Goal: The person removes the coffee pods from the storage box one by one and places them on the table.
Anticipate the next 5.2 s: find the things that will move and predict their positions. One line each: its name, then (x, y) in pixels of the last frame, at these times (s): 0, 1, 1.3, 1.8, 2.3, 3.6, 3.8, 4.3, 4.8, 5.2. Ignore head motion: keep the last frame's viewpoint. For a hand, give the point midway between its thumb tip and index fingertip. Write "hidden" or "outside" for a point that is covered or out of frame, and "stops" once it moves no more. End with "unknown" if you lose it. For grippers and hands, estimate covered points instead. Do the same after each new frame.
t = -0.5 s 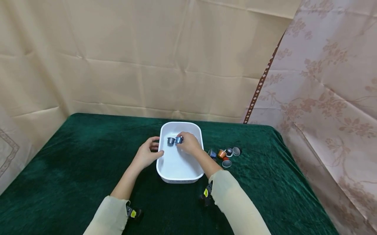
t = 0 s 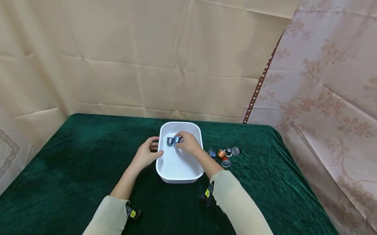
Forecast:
light blue coffee pod: (177, 140) (178, 138) (179, 138) (182, 139) (185, 139) (195, 138) (197, 138) (203, 137) (207, 138) (210, 138)
right hand: (176, 141) (177, 139) (178, 139) (181, 140) (184, 140) (194, 139) (196, 139) (202, 138) (206, 138) (209, 138)

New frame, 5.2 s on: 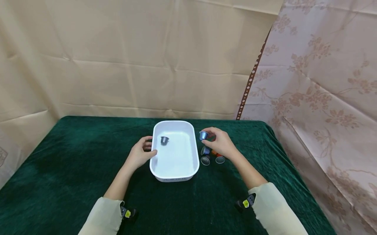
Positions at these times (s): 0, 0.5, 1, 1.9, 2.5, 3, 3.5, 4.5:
light blue coffee pod: (203, 136) (208, 137) (211, 138) (218, 140) (224, 144) (229, 147) (231, 150) (231, 153)
right hand: (202, 136) (207, 137) (211, 139) (218, 141) (224, 145) (229, 148) (230, 151) (231, 154)

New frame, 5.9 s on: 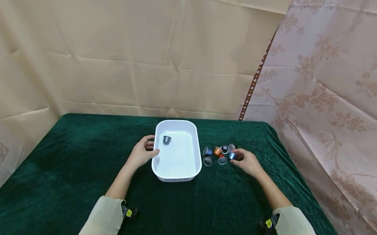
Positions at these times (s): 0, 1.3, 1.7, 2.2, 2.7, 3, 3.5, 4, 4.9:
right hand: (232, 156) (226, 145) (218, 142) (208, 140) (199, 139) (193, 138) (184, 137) (174, 137) (166, 138)

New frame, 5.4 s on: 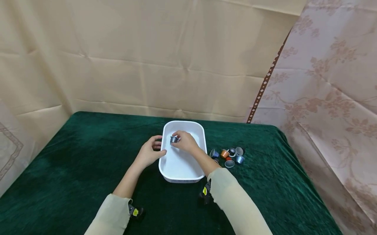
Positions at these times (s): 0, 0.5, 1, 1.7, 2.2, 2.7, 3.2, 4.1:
steel gray coffee pod: (174, 140) (174, 140) (172, 138) (180, 135) (192, 132) (210, 133) (228, 136) (250, 150)
right hand: (173, 140) (172, 141) (171, 139) (179, 136) (192, 133) (209, 133) (227, 136) (250, 149)

